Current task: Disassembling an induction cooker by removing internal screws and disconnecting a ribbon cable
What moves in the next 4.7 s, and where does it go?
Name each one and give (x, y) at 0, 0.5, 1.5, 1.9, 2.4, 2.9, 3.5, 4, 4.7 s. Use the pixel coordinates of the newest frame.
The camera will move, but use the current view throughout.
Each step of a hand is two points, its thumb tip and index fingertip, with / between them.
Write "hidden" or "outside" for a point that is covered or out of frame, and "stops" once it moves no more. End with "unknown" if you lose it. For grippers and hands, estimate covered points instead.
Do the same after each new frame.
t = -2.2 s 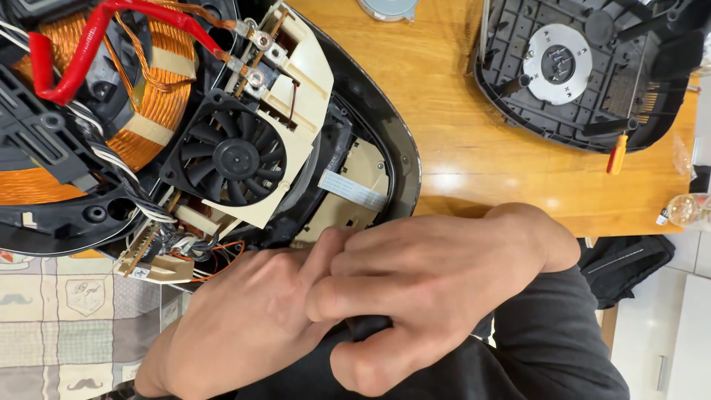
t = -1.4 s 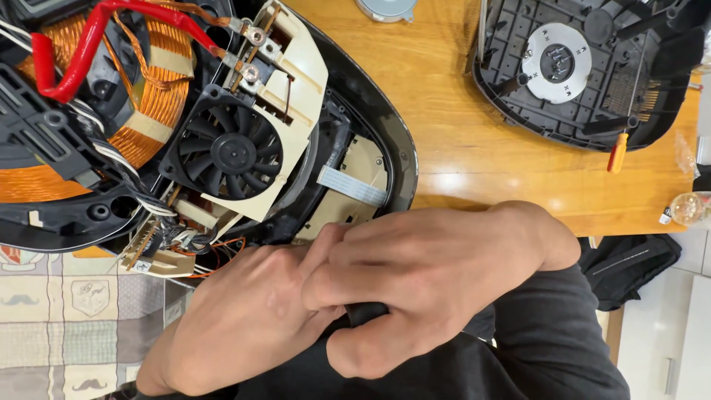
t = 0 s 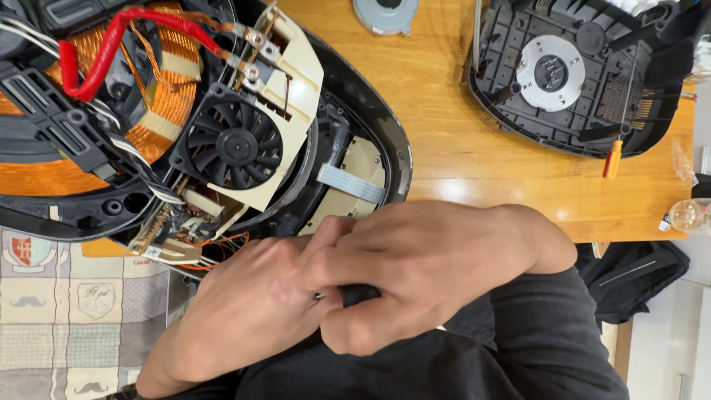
black-handled screwdriver: (355, 293) (358, 291) (362, 299) (412, 298) (560, 262) (451, 195) (440, 219) (623, 33) (545, 43)
left hand: (326, 290)/(334, 251) (333, 290)/(340, 244) (340, 290)/(344, 249) (378, 317)/(345, 242) (362, 250)/(375, 249) (339, 230)/(345, 245) (356, 238)/(360, 243) (380, 239)/(372, 203) (377, 246)/(364, 207)
right hand: (334, 309)/(344, 316) (342, 297)/(352, 314) (353, 336)/(332, 305) (401, 323)/(376, 314) (619, 321)/(613, 266) (400, 196)/(384, 209) (404, 199)/(385, 218) (600, 55)/(581, 52) (531, 89)/(545, 31)

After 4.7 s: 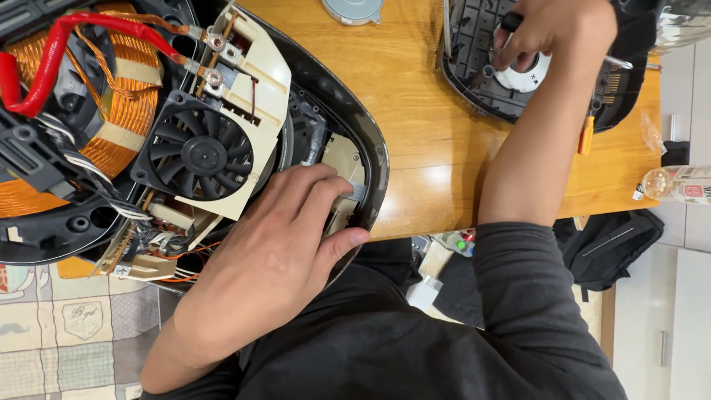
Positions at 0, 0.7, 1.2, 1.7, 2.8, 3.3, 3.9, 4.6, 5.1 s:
black-handled screwdriver: (515, 22) (453, 107) (384, 201) (341, 193) (367, 193) (368, 182) (344, 171) (352, 158) (352, 183)
opened induction cooker body with copper coil and fan: (162, 132) (151, 136) (153, 148) (167, 152) (134, 134) (140, 125) (137, 116) (142, 103) (140, 102)
left hand: (363, 236)/(346, 199) (352, 252)/(331, 204) (333, 280)/(311, 203) (349, 290)/(313, 196) (385, 278)/(344, 200) (382, 242)/(358, 206) (383, 252)/(360, 210) (329, 290)/(339, 229) (329, 278)/(344, 230)

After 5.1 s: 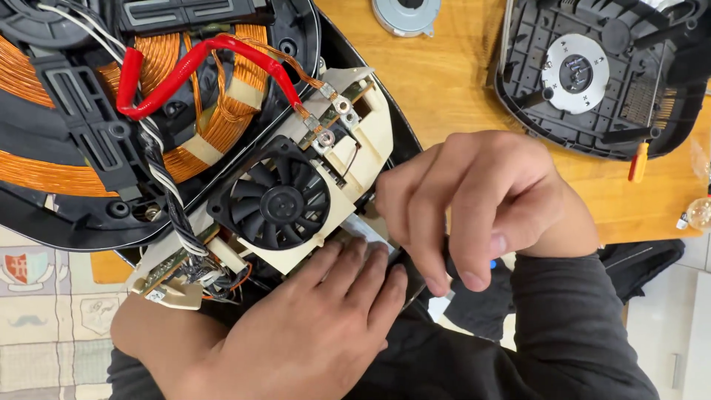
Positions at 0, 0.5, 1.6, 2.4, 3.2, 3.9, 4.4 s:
right hand: (486, 257)/(476, 286) (484, 270)/(477, 278) (477, 257)/(470, 281) (480, 276)/(472, 276) (485, 272)/(481, 280) (488, 250)/(485, 271) (490, 260)/(487, 273)

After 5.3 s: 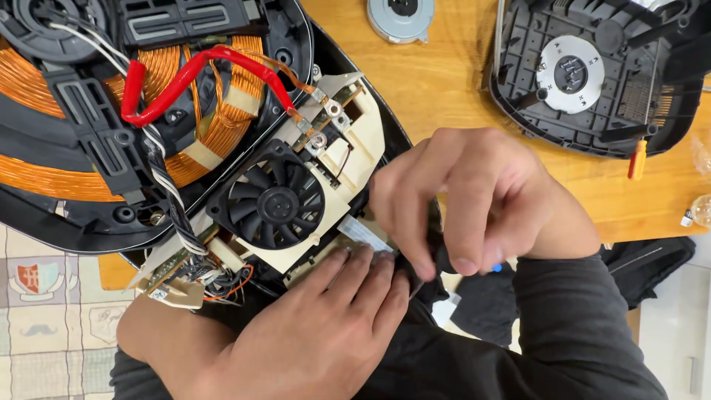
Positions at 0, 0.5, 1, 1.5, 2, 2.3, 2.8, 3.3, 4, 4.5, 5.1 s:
black-handled screwdriver: (442, 256) (443, 251) (437, 245) (440, 245) (438, 246) (440, 245) (446, 247) (442, 244) (447, 242) (443, 249) (439, 249)
right hand: (473, 261)/(471, 272) (475, 276)/(469, 272) (468, 254)/(462, 276) (473, 239)/(467, 276) (472, 250)/(463, 276) (473, 251)/(463, 277) (482, 245)/(473, 274) (476, 248)/(471, 272) (477, 244)/(476, 272) (472, 229)/(471, 280) (472, 254)/(463, 276)

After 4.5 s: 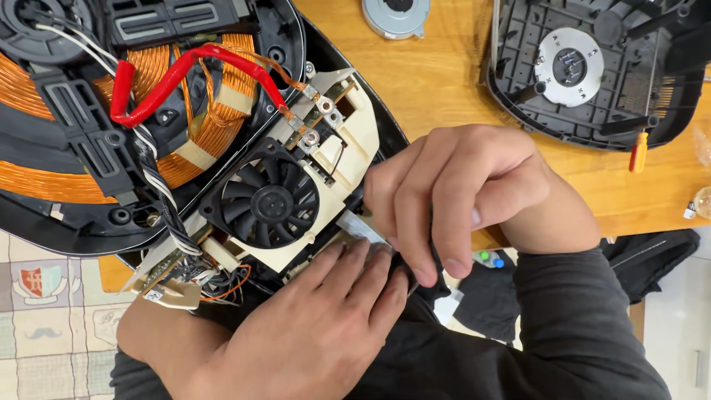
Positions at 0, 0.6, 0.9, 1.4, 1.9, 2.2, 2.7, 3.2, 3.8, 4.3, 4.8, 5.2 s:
black-handled screwdriver: (433, 242) (430, 243) (427, 236) (414, 241) (425, 246) (421, 246) (426, 246) (431, 244) (443, 245) stops
right hand: (461, 222)/(462, 274) (462, 247)/(455, 270) (468, 256)/(457, 273) (450, 241)/(439, 278) (449, 225)/(448, 267) (456, 248)/(449, 270) (458, 244)/(451, 272) (463, 242)/(457, 274) (478, 269)/(468, 266) (478, 264)/(479, 273) (481, 248)/(478, 270) (475, 260)/(475, 272)

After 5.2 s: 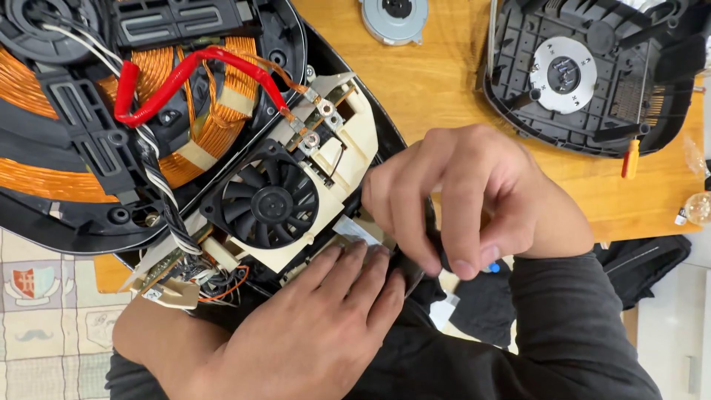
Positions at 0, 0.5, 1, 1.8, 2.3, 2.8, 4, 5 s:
black-handled screwdriver: (440, 249) (445, 252) (454, 250) (449, 250) (436, 246) (436, 243) (434, 244) (428, 237)
right hand: (471, 262)/(470, 274) (470, 247)/(476, 277) (489, 240)/(482, 268) (476, 245)/(475, 276) (469, 243)/(465, 272) (467, 244)/(463, 266) (465, 243)/(459, 258) (462, 244)/(455, 261)

